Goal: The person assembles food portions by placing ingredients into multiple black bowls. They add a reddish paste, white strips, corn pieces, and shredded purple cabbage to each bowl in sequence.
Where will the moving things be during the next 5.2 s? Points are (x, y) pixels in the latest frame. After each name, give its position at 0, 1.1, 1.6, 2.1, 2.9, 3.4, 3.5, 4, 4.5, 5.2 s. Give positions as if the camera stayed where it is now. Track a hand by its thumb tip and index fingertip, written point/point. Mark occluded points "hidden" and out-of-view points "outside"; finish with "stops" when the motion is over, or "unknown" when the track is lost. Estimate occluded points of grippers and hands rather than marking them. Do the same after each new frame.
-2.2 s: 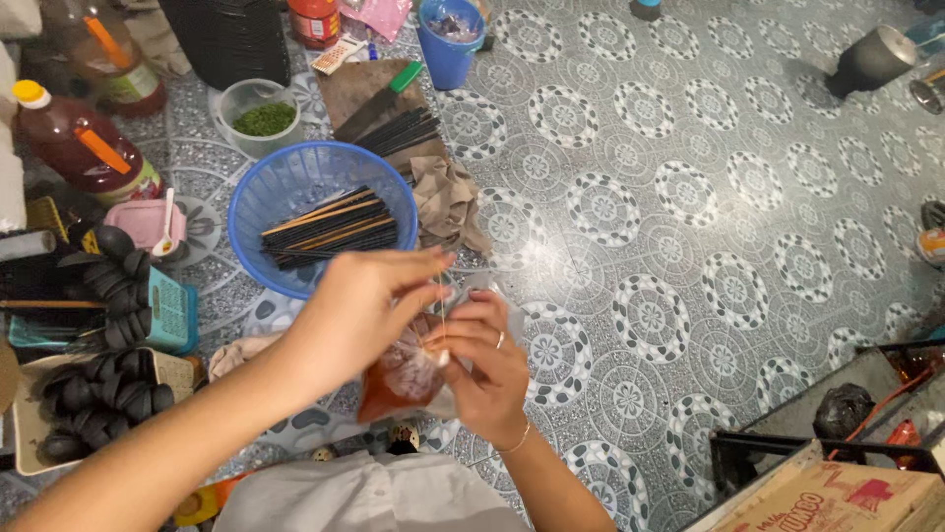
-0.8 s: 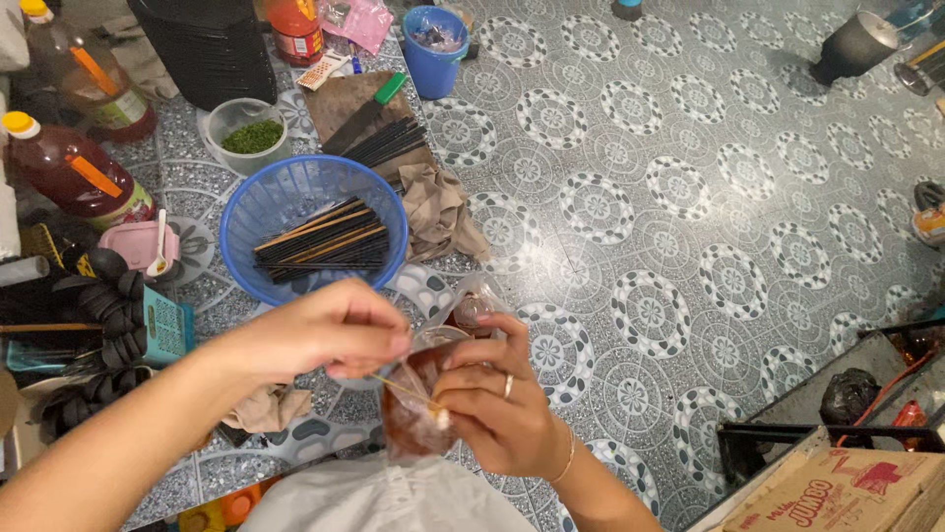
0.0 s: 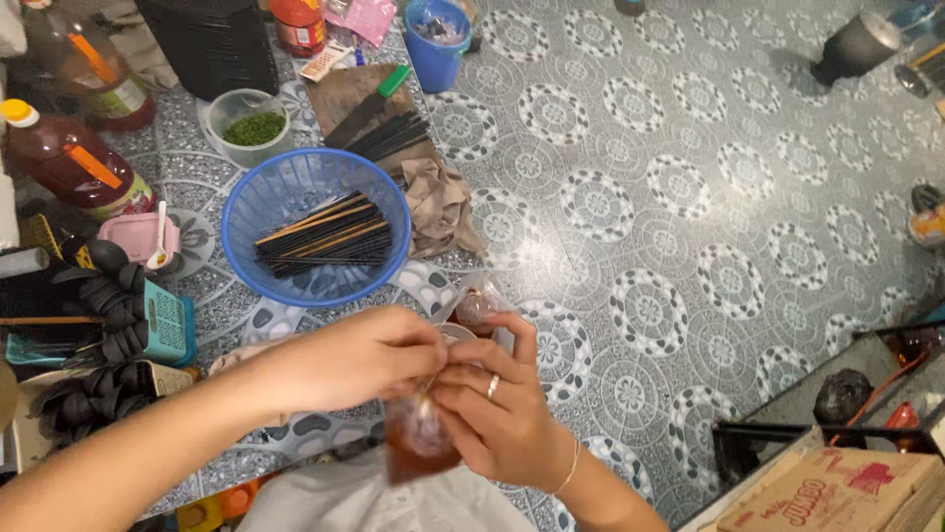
small clear bag of red sauce: (421, 439) hidden hidden (434, 355) (447, 412) (457, 411) (461, 413) (448, 401) (440, 396) (492, 342)
left hand: (437, 375)/(423, 380) (436, 393)/(440, 368) (444, 419)/(445, 404) (409, 415)/(427, 403) (418, 392)/(414, 390) (441, 381)/(457, 337) (450, 385)/(466, 338) (448, 376)/(455, 355) (475, 354)/(477, 337) (447, 305)/(480, 279)
right hand: (443, 405)/(446, 400) (436, 386)/(443, 361) (449, 405)/(433, 373) (450, 395)/(449, 389) (451, 399)/(449, 385) (479, 362)/(472, 345) (477, 354)/(479, 337) (458, 371)/(465, 355) (455, 363)/(458, 332) (510, 342)/(500, 328)

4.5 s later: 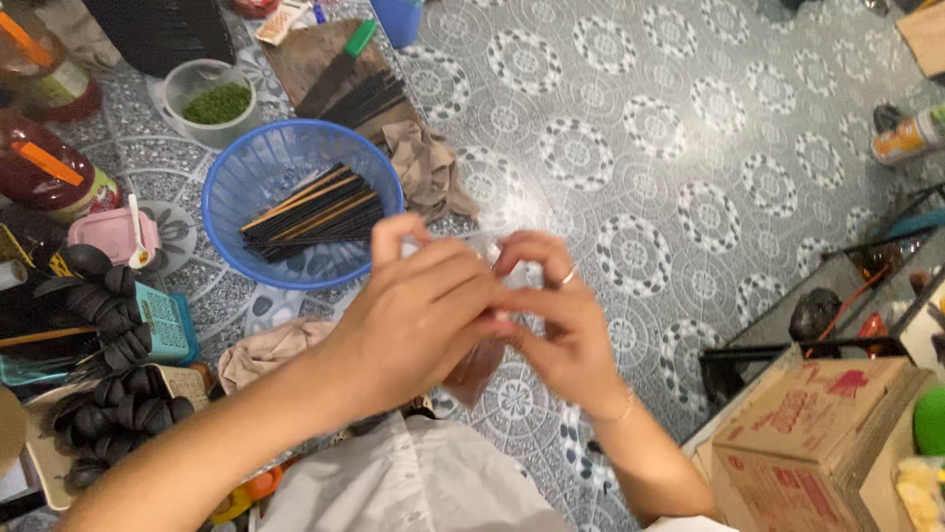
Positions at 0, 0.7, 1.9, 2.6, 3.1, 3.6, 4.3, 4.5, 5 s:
small clear bag of red sauce: (474, 366) (502, 303) stops
clear plastic carrier bag: (500, 254) (500, 254) (542, 256) (480, 337) hidden hidden (458, 304) (488, 297) (526, 277)
green and white utensil packet with napkin: hidden hidden hidden hidden outside outside (317, 255) (452, 279) (484, 304)
left hand: (506, 322)/(507, 305) (445, 273)/(476, 242) (495, 278)/(492, 272) (312, 236)/(309, 232) outside outside (213, 233)/(253, 247) (428, 247)/(433, 259) (468, 318)/(487, 299)
right hand: (481, 332)/(482, 301) (518, 302)/(507, 291) (506, 305)/(516, 292) (498, 283)/(500, 285) unknown

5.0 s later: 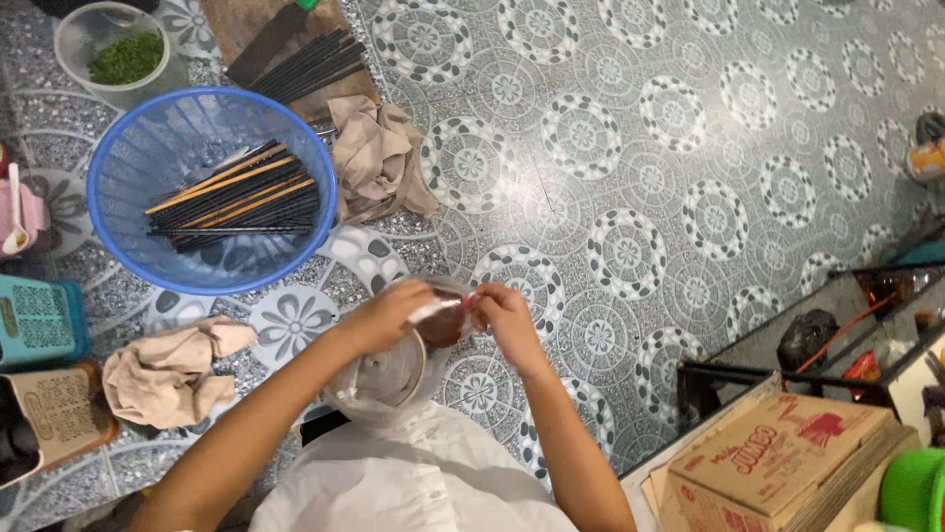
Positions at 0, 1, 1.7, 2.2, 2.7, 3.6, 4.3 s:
small clear bag of red sauce: (444, 324) (444, 324) hidden hidden (282, 371) (284, 389) hidden
clear plastic carrier bag: (411, 340) (393, 347) (373, 331) (311, 341) (234, 345) (221, 364) hidden
round food container with clear lid: (380, 372) (380, 372) (335, 345) (300, 376) (184, 341) (163, 347) hidden
green and white utensil packet with napkin: (433, 310) (408, 305) (392, 303) (324, 314) (250, 313) (227, 332) hidden
left hand: (415, 322)/(437, 303) (336, 400)/(334, 405) (407, 363)/(393, 338) (299, 356)/(294, 347) (191, 359)/(179, 340) (212, 381)/(156, 355) (511, 307)/(508, 300)
right hand: (473, 297)/(464, 304) (450, 312)/(446, 322) (408, 362)/(391, 348) (345, 365)/(321, 350) (470, 349)/(451, 344) (478, 391)/(463, 387) (533, 367)/(525, 363)

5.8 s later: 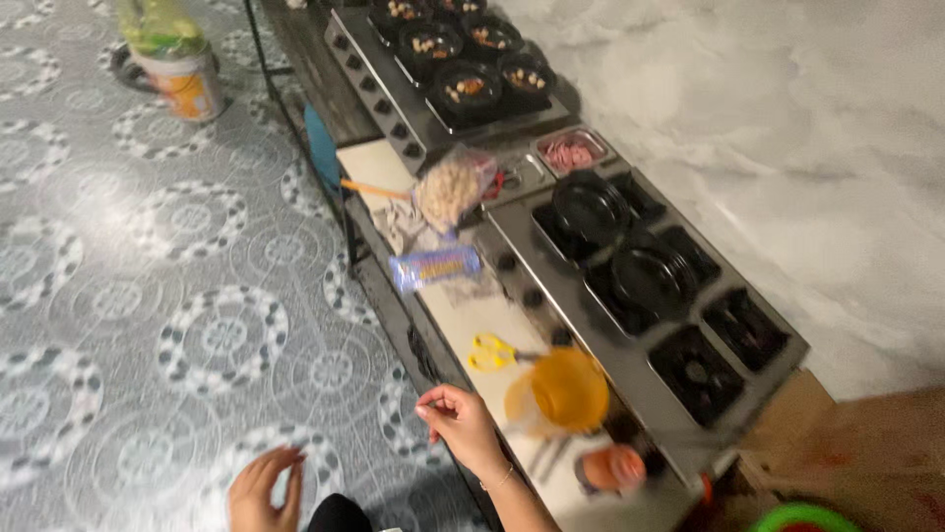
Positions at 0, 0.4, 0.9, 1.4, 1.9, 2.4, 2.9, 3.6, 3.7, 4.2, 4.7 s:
clear and blue mushroom wrapper: hidden hidden hidden hidden hidden (777, 524) (729, 520) (633, 451) (573, 413) (334, 282) (230, 173)
white enoki mushroom bunch: hidden hidden hidden hidden hidden (777, 524) (731, 522) (654, 445) (599, 398) (321, 245) (155, 16)
left hand: (297, 463)/(297, 453) (256, 265)/(256, 268) (336, 177)/(339, 178) (409, 176)/(409, 180) (430, 359)/(434, 365) (567, 448)/(567, 453) (687, 526)/(685, 498) (580, 484)/(591, 463) (523, 448)/(536, 411) (328, 260)/(316, 223) (205, 103)/(193, 85)
right hand: (421, 409)/(422, 408) (410, 265)/(412, 264) (460, 244)/(478, 240) (409, 274)/(417, 275) (380, 457)/(379, 465) (542, 521)/(547, 522) outside (613, 486)/(616, 457) (562, 446)/(574, 416) (364, 317)/(371, 290) (249, 180)/(245, 161)

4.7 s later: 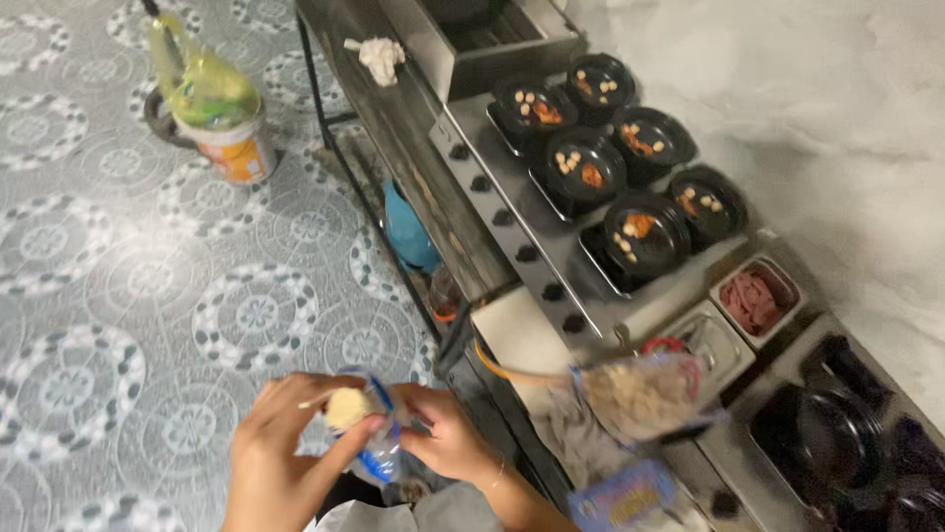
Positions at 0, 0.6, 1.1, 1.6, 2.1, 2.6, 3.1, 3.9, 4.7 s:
clear and blue mushroom wrapper: (375, 436) (405, 283) (422, 158) (431, 158) (431, 158) (431, 158) (431, 158) (452, 281) outside
white enoki mushroom bunch: (347, 408) (346, 122) (432, 53) (476, 17) (526, 99) (536, 106) (540, 96) stops
white enoki mushroom bunch: hidden hidden hidden (486, 48) (524, 122) (564, 168) (583, 153) stops
purple-blue printed food wrapper: (623, 497) (623, 497) (623, 497) (623, 497) (623, 497) (623, 497) (623, 497) (623, 497) (606, 457)
left hand: (375, 420)/(354, 390) (353, 179)/(349, 157) (435, 96)/(432, 81) (477, 91)/(466, 79) (548, 126)/(542, 130) (533, 129)/(535, 131) (446, 175)/(445, 178) (445, 299)/(456, 297) (601, 473)/(605, 447)
right hand: (394, 433)/(384, 399) (416, 293)/(425, 284) (431, 130)/(441, 125) (461, 108)/(473, 111) (529, 170)/(529, 169) (564, 210)/(568, 212) (556, 222)/(565, 226) (424, 305)/(429, 307) outside

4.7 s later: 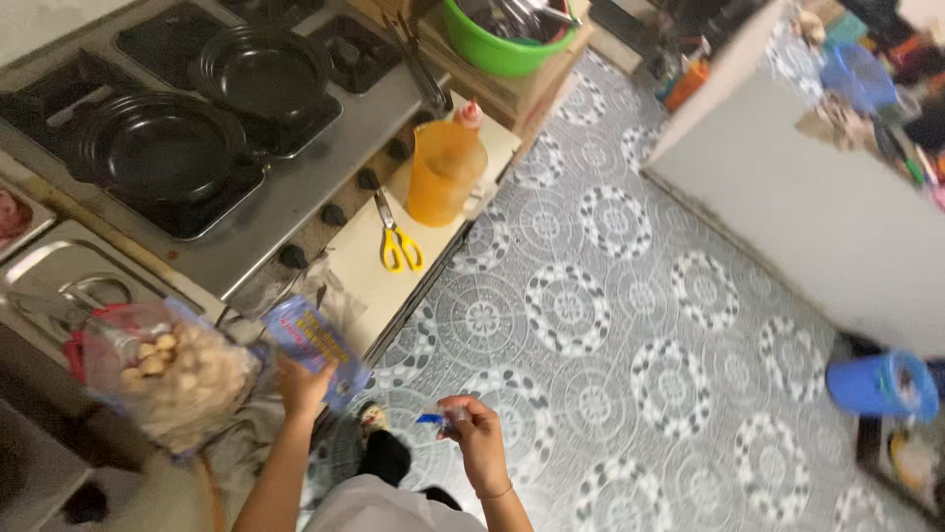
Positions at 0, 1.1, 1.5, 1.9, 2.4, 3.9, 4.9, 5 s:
clear and blue mushroom wrapper: (443, 420) outside outside outside outside hidden hidden hidden
purple-blue printed food wrapper: (316, 349) outside outside outside outside hidden hidden hidden
left hand: (334, 345)/(305, 341) outside outside outside outside outside (449, 368)/(460, 361) (470, 319)/(481, 313)
right hand: (454, 412)/(444, 406) outside outside outside outside outside (516, 431)/(516, 429) (543, 372)/(540, 371)

